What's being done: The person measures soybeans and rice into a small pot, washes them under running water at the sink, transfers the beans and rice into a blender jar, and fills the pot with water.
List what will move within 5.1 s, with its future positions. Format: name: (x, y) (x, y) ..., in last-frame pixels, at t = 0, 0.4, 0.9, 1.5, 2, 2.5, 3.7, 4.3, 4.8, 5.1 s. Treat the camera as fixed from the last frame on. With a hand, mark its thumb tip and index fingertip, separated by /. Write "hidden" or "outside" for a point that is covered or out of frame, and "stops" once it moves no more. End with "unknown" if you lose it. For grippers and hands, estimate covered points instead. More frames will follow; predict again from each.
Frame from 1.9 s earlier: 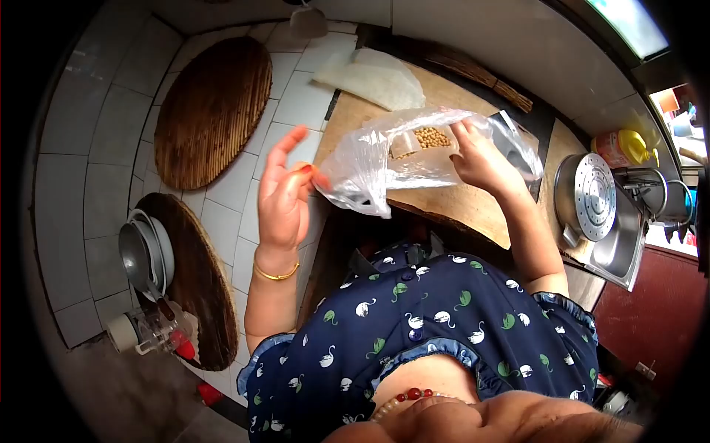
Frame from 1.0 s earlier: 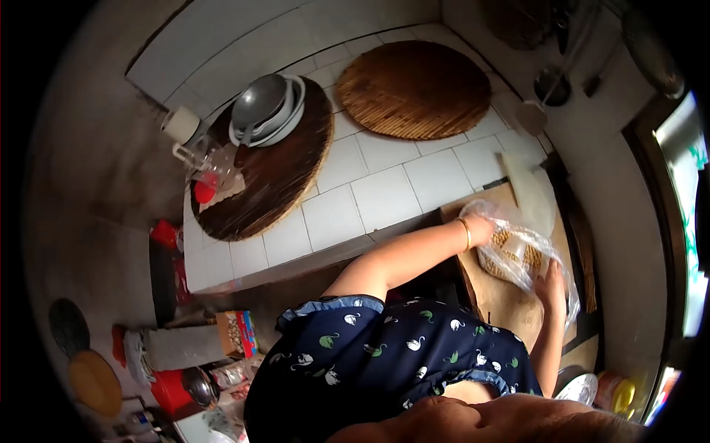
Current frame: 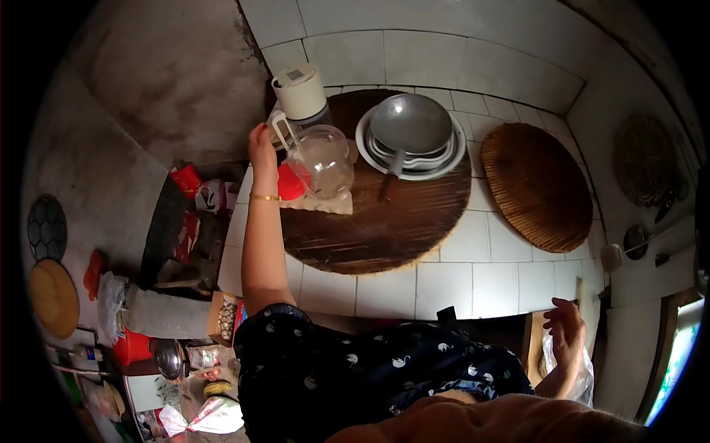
clear blender jar with cream base: (304, 107) (304, 107) (305, 107) (260, 59) (355, 79) (555, 312) (502, 351) (525, 347) (559, 426) (567, 439)
left hand: (262, 127)/(264, 124) (267, 116)/(281, 123) (266, 109)/(275, 111) (228, 76)/(235, 86) (283, 67)/(300, 63) (569, 281)/(584, 278) (516, 348)/(504, 351) (530, 369)/(554, 330) outside/(584, 433) outside
right hand: (556, 319)/(554, 303) (526, 293)/(520, 274) (512, 284)/(505, 266) (511, 290)/(506, 268) (538, 294)/(510, 277) (583, 350)/(554, 342) (470, 387)/(523, 355) outside outside outside

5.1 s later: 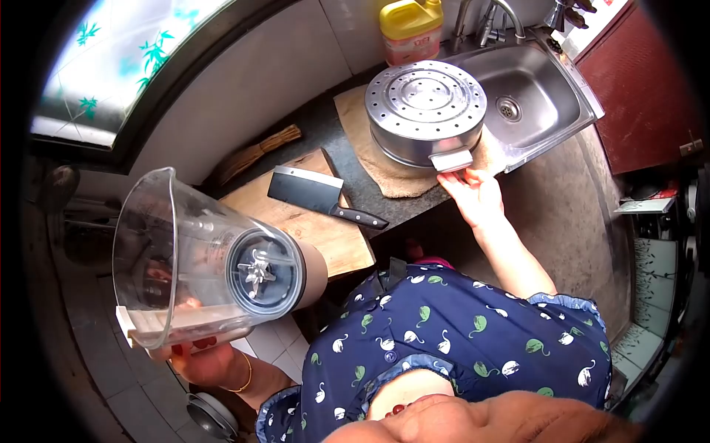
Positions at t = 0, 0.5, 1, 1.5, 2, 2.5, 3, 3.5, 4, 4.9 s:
clear blender jar with cream base: (222, 266) (244, 207) (362, 107) (434, 77) (412, 109) (282, 242) stops
perforated steel steamer pan: (425, 113) (442, 88) (558, 102) (567, 117) (541, 128) (558, 155) (142, 330) (198, 419) (185, 402) (158, 361)
left hand: (167, 334)/(168, 319) (179, 303)/(176, 255) (300, 135)/(303, 123) (414, 79)/(407, 78) (402, 131)/(393, 121) (307, 292)/(305, 280) (251, 376)/(251, 372) (326, 437)/(325, 433) outside (217, 438)/(213, 433)
right hand: (468, 168)/(455, 160) (475, 142)/(465, 129) (561, 170)/(549, 150) (569, 191)/(557, 174) (558, 180)/(550, 164) (567, 193)/(557, 158) (336, 347)/(306, 298) (235, 402)/(217, 377) (212, 391)/(188, 374) (175, 357)/(159, 355)

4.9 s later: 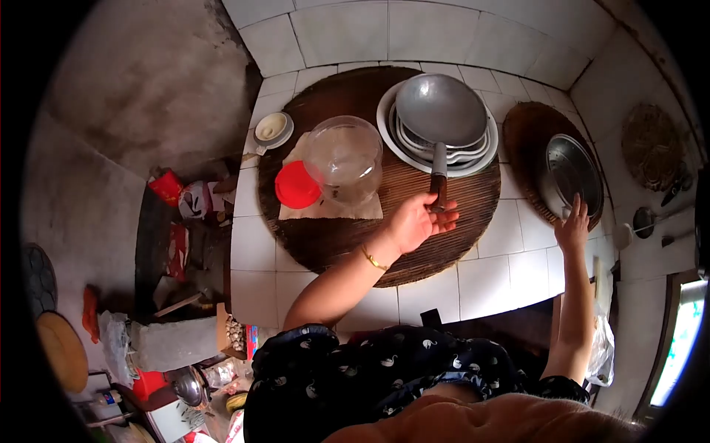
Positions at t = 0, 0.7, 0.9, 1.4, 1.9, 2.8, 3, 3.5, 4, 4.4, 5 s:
clear plastic bag of soybeans: (601, 350) (601, 350) (601, 350) (601, 350) (601, 350) (571, 297) (572, 293) (605, 294) (602, 290) (603, 299) (602, 306)
perforated steel steamer pan: (572, 177) (561, 160) stops
small metal pot with wooden handle: (440, 111) (504, 115) (599, 240) (589, 362) (595, 373) (585, 381) stops
small clear plastic cup: (581, 322) (581, 322) (581, 322) (581, 322) (581, 322) (581, 322) (583, 316) (589, 301) (585, 292) (606, 314) (597, 379)
left hand: (430, 194)/(446, 194) (496, 250)/(506, 241) (526, 369)/(534, 358) (525, 407)/(524, 401) (546, 353)/(551, 351) (556, 258)/(558, 242) (556, 260)/(552, 255) (600, 258)/(605, 266) (606, 257)/(609, 266) (607, 265)/(610, 272) (608, 263)/(611, 272)
right hand: (564, 217)/(579, 195) (525, 361)/(528, 342) (526, 380)/(530, 356) (542, 392)/(549, 376) (570, 391)/(569, 389) (587, 327)/(590, 317) (572, 296)/(575, 282) (587, 306)/(595, 298) (586, 290)/(582, 285) (604, 322)/(600, 312) (595, 385)/(593, 384)

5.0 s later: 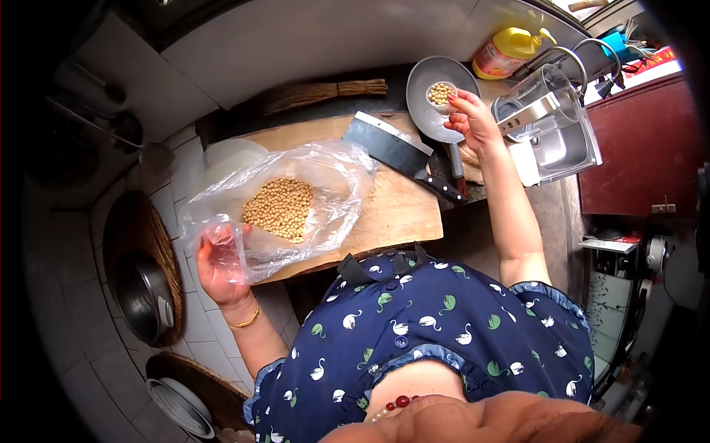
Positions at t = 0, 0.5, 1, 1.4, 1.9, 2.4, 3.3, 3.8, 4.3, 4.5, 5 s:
clear plastic bag of soybeans: (280, 210) (278, 209) (274, 209) (263, 191) (271, 193) (271, 193) hidden hidden hidden hidden hidden
small clear plastic cup: (442, 96) (447, 89) (451, 85) (397, 162) (408, 191) (465, 224) hidden hidden hidden hidden hidden
left hand: (203, 244)/(212, 234) (199, 245)/(203, 235) (197, 241)/(202, 236) (155, 227)/(162, 221) (136, 260)/(132, 238) (370, 315)/(354, 270) (431, 207)/(426, 208) (509, 243)/(507, 244) (552, 285)/(548, 283) (565, 280)/(562, 279) (586, 321)/(584, 322)
right hand: (452, 96)/(449, 90) (446, 98)/(453, 74) (467, 88)/(462, 77) (431, 157)/(408, 144) (393, 185)/(393, 172) (469, 266)/(465, 256) (448, 346)/(446, 342) (443, 371)/(440, 368) (520, 401)/(520, 399) (540, 400)/(540, 399) (564, 411)/(562, 412)

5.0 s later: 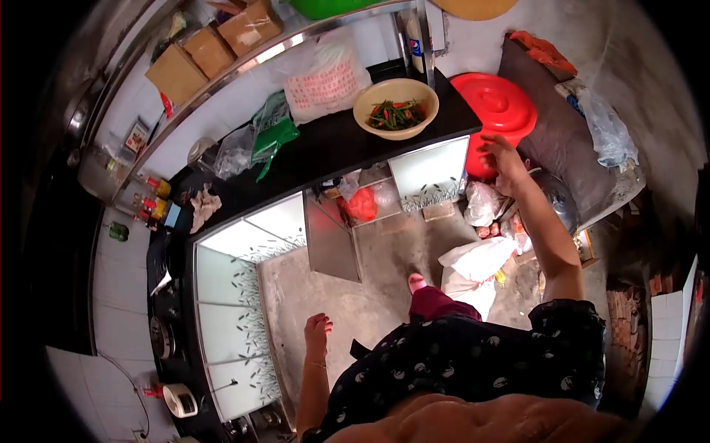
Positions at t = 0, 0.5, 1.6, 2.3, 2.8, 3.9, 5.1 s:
small clear plastic cup: (408, 20) (408, 20) (437, 4) (449, 114) (449, 114) (449, 114) hidden
Pepsi bottle of rice: (415, 47) (415, 47) (415, 47) (415, 47) (431, 60) (494, 134) (606, 385)
blue bottle cap: hidden hidden hidden (422, 16) hidden (492, 45) hidden
left hand: (323, 321)/(323, 315) (354, 175)/(355, 174) (352, 132)/(352, 133) (345, 156)/(344, 152) (350, 166)/(347, 155) (402, 178)/(406, 186) (611, 374)/(607, 385)
right hand: (487, 145)/(481, 137) (441, 35)/(453, 27) (429, 9)/outside (446, 60)/(452, 52) (417, 24)/(421, 24) (485, 53)/(496, 50) unknown

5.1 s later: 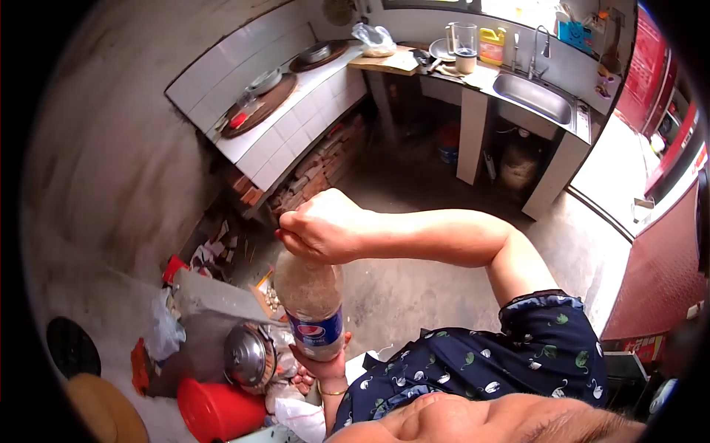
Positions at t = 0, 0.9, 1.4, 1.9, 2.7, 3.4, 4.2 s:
Pepsi bottle of rice: (313, 305) (322, 143) (338, 103) (347, 94) (353, 75) (351, 75) (340, 94)
left hand: (290, 345)/(308, 321) (300, 133)/(323, 133) (331, 91)/(350, 92) (351, 77)/(359, 81) (357, 57)/(364, 59) (358, 60)/(366, 62) (353, 65)/(363, 69)
right hand: (284, 236)/(302, 232) (306, 71)/(313, 69) (333, 36)/(340, 36) (343, 37)/(348, 32) (354, 33)/(356, 30) (354, 32)/(355, 29) (381, 67)/(381, 63)

